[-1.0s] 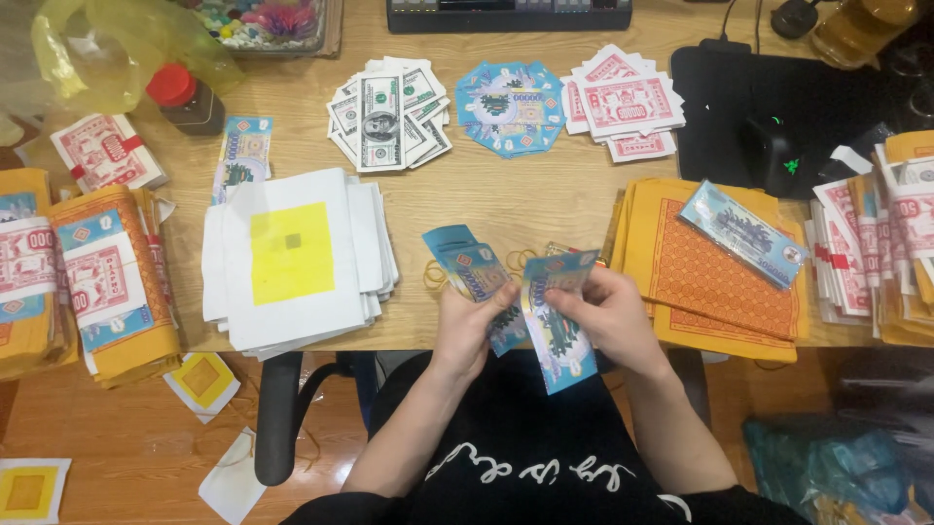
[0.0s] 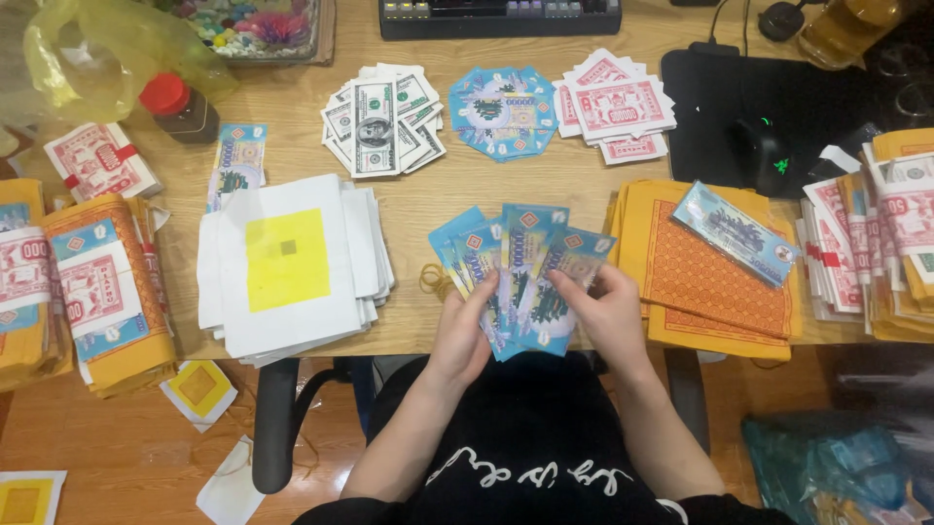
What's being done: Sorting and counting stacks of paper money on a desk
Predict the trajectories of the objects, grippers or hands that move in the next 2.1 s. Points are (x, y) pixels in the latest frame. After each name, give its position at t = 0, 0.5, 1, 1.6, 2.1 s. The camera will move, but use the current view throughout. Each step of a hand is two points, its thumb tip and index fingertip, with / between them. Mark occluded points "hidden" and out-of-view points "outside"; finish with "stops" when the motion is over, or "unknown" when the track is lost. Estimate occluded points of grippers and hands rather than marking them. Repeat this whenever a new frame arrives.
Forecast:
bunch of blue paper banknotes: (558, 292) (572, 274) (533, 295) (542, 283) (561, 299)
left hand: (500, 268)/(506, 262) (505, 283)/(482, 255) (512, 295)/(484, 256) (488, 255)/(494, 254) (499, 266)/(510, 280)
right hand: (547, 277)/(556, 269) (564, 281)/(577, 246) (524, 297)/(530, 278) (535, 279)/(544, 264) (535, 293)/(558, 275)

